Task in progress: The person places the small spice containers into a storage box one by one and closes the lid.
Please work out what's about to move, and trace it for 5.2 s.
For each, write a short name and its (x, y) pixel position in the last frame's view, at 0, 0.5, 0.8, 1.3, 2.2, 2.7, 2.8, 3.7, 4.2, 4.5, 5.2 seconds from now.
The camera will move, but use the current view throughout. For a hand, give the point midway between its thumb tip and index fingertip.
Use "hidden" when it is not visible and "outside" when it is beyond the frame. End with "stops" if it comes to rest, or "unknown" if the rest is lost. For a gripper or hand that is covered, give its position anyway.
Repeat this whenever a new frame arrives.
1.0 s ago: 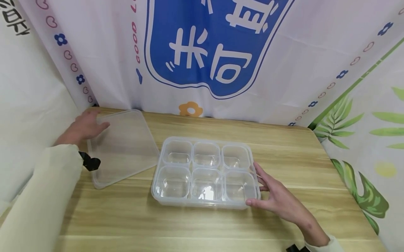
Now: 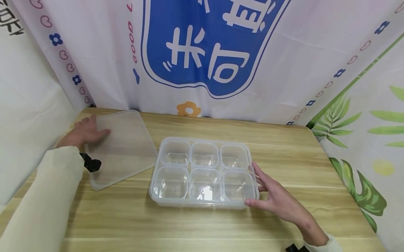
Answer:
translucent plastic storage box lid: (121, 149) (120, 151) (120, 152) (117, 149) (116, 141) (115, 132) (115, 130) (113, 97) (134, 84) (150, 87) (179, 101)
left hand: (96, 122) (93, 123) (88, 124) (77, 116) (79, 99) (73, 86) (71, 84) (49, 70) (63, 67) (77, 71) (112, 84)
right hand: (243, 180) (244, 180) (243, 180) (243, 180) (243, 179) (243, 179) (243, 179) (241, 158) (227, 145) (217, 144) (221, 140)

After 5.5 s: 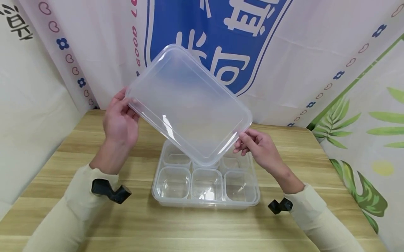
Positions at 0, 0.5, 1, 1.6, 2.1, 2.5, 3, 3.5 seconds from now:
translucent plastic storage box lid: (189, 106) (206, 108) (212, 114) (207, 136) (203, 154) (204, 165) (205, 168) (205, 169)
left hand: (125, 92) (143, 114) (147, 125) (150, 124) (157, 129) (162, 138) (162, 142) (163, 144)
right hand: (232, 138) (252, 124) (258, 120) (261, 128) (250, 148) (247, 160) (246, 162) (246, 164)

